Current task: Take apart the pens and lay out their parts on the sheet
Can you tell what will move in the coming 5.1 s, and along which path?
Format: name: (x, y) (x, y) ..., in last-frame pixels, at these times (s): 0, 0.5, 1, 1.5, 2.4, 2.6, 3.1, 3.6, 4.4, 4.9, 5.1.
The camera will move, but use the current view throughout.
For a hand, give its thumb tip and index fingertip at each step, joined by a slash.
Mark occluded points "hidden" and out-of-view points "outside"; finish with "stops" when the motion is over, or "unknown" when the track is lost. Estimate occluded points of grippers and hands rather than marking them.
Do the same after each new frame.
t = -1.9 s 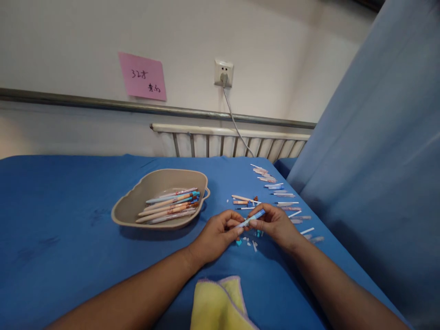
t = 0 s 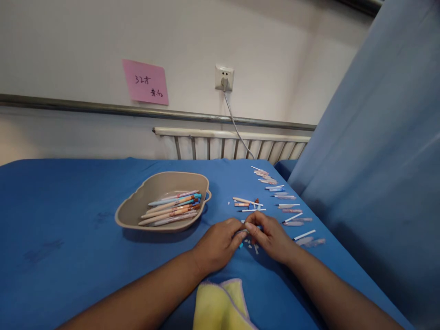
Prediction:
light blue pen: (245, 229) (242, 230) (242, 225) (244, 227) (242, 228) (244, 228) (248, 225) (248, 224) (248, 222) (249, 225) (241, 218)
left hand: (246, 234)/(248, 240) (244, 233)/(248, 231) (244, 226)/(241, 234) (244, 222)/(240, 241) (239, 215)/(247, 227) (245, 222)/(251, 227) (246, 226)/(250, 237) (248, 227)/(251, 237) (246, 223)/(252, 235) (252, 229)/(252, 234) (247, 220)/(246, 227)
right hand: (247, 226)/(247, 231) (250, 218)/(247, 226) (247, 220)/(244, 225) (249, 216)/(247, 223) (244, 227)/(243, 227) (251, 216)/(254, 226) (254, 217)/(248, 217) (251, 214)/(248, 221) (254, 215)/(246, 216) (250, 216)/(254, 226) (259, 207)/(257, 218)

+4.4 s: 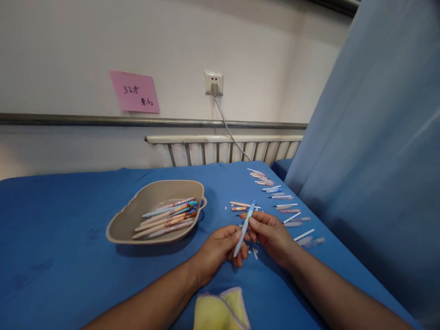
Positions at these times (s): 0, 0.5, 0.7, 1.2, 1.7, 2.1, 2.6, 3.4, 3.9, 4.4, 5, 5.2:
light blue pen: (245, 228) (247, 230) (238, 224) (232, 219) (234, 225) (242, 236) (245, 234) (230, 232) (227, 232) (226, 234) (229, 242) (228, 242)
small white pen part: hidden hidden hidden hidden hidden hidden hidden hidden (260, 243) (254, 220) stops
left hand: (243, 229)/(250, 241) (250, 235)/(250, 240) (243, 225)/(244, 233) (234, 220)/(238, 219) (238, 225)/(238, 222) (246, 237)/(249, 237) (249, 236)/(251, 243) (236, 222)/(236, 229) (233, 222)/(236, 223) (234, 219)/(239, 221) (241, 230)/(240, 228) (241, 230)/(242, 229)
right hand: (250, 221)/(243, 222) (246, 222)/(251, 231) (255, 212)/(254, 223) (264, 234)/(265, 235) (259, 235)/(261, 237) (257, 212)/(254, 211) (255, 213)/(260, 221) (263, 236)/(262, 237) (264, 245)/(262, 242) (254, 220)/(257, 223) (253, 216)/(251, 214) (253, 216)/(251, 215)

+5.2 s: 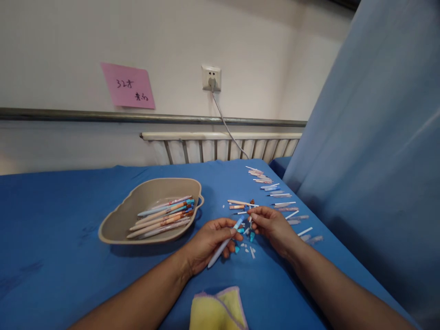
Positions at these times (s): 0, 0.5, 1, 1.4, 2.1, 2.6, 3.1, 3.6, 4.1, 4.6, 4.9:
teal pen cap: (252, 237) (252, 237) (252, 237) (252, 237) (252, 237) (252, 237) (252, 237) (252, 237) (248, 240) (243, 219) (241, 224)
left hand: (239, 230)/(239, 229) (239, 230)/(238, 231) (237, 231)/(239, 231) (237, 231)/(238, 231) (235, 225)/(240, 226) (233, 222)/(237, 224) (236, 229)/(235, 225) (231, 222)/(236, 221) (234, 227)/(236, 225) (237, 236)/(240, 233) (236, 235)/(239, 233)
right hand: (251, 215)/(249, 214) (250, 212)/(251, 218) (249, 212)/(251, 216) (249, 214)/(247, 213) (248, 213)/(246, 213) (251, 207)/(252, 212) (253, 207)/(255, 209) (253, 225)/(257, 228) (252, 239)/(249, 236) (248, 220)/(247, 214) (245, 226)/(245, 217)

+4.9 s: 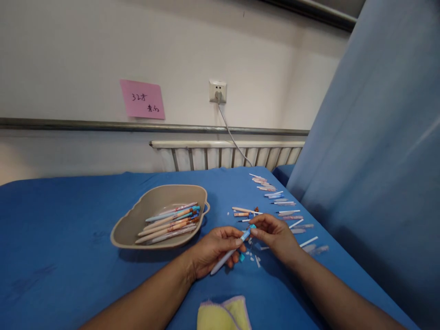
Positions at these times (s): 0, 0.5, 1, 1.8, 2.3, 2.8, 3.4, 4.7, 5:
left hand: (243, 241)/(246, 239) (243, 243)/(246, 244) (242, 240)/(245, 240) (241, 239)/(245, 242) (242, 241)/(246, 241) (242, 239)/(246, 242) (243, 244)/(247, 242) (245, 244)/(248, 241) (247, 252)/(249, 247)
right hand: (252, 232)/(251, 224) (251, 227)/(252, 233) (257, 222)/(251, 223) (256, 224)/(249, 224) (252, 227)/(260, 242) (252, 228)/(248, 227) (253, 227)/(257, 236) (255, 225)/(255, 236) (259, 221)/(252, 228)

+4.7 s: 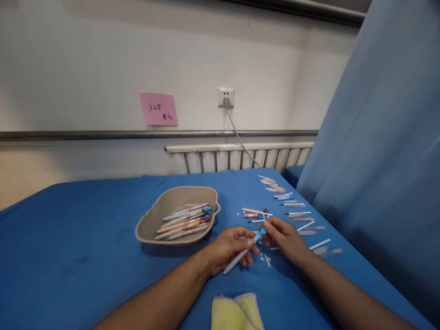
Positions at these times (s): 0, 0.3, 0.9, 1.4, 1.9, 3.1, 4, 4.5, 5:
light blue pen: (244, 252) (244, 253) (191, 209) (194, 209) (187, 211) stops
teal pen cap: (263, 232) (265, 230) (204, 206) (207, 210) hidden hidden hidden hidden hidden
light blue pen barrel: hidden hidden hidden hidden (266, 226) (266, 226) (263, 227) (267, 229) (257, 231)
white pen refill with dark tip: (259, 221) (259, 221) (259, 221) (259, 221) (259, 221) (259, 221) (257, 226) (258, 230) (259, 237)
left hand: (255, 241)/(257, 239) (257, 248)/(259, 244) (197, 212)/(196, 214) (198, 208)/(198, 210) (256, 254)/(262, 253) (240, 240)/(243, 243) (240, 242)/(243, 244) (240, 241)/(244, 244) (249, 243)/(251, 240)
right hand: (264, 223)/(264, 235) (269, 219)/(262, 227) (266, 223)/(265, 229) (267, 222)/(266, 228) (274, 214)/(274, 219) (273, 225)/(263, 216) (271, 230)/(268, 229) (274, 231)/(268, 228) (257, 235)/(255, 229)

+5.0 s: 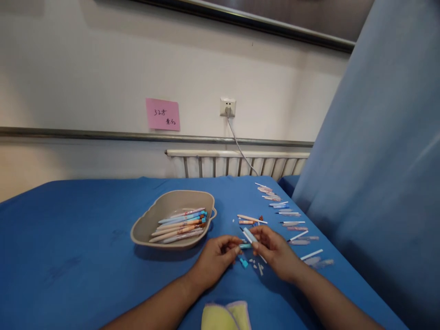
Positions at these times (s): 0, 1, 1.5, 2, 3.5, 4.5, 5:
light blue pen barrel: (252, 238) (259, 236) (258, 236) (256, 239) (241, 254) (252, 246) (245, 254)
white pen refill with dark tip: (253, 244) (237, 257) (240, 253) (231, 230) (242, 254) (254, 232) (248, 246)
left hand: (243, 249)/(245, 247) (242, 242)/(238, 250) (243, 243)/(239, 248) (230, 229)/(226, 227) (241, 258)/(248, 247) (246, 246)/(246, 250) (248, 252)/(246, 261)
right hand: (251, 242)/(250, 236) (259, 233)/(256, 220) (260, 229)/(257, 221) (256, 229)/(256, 224) (250, 252)/(249, 259) (256, 234)/(251, 238) (253, 233)/(249, 228)

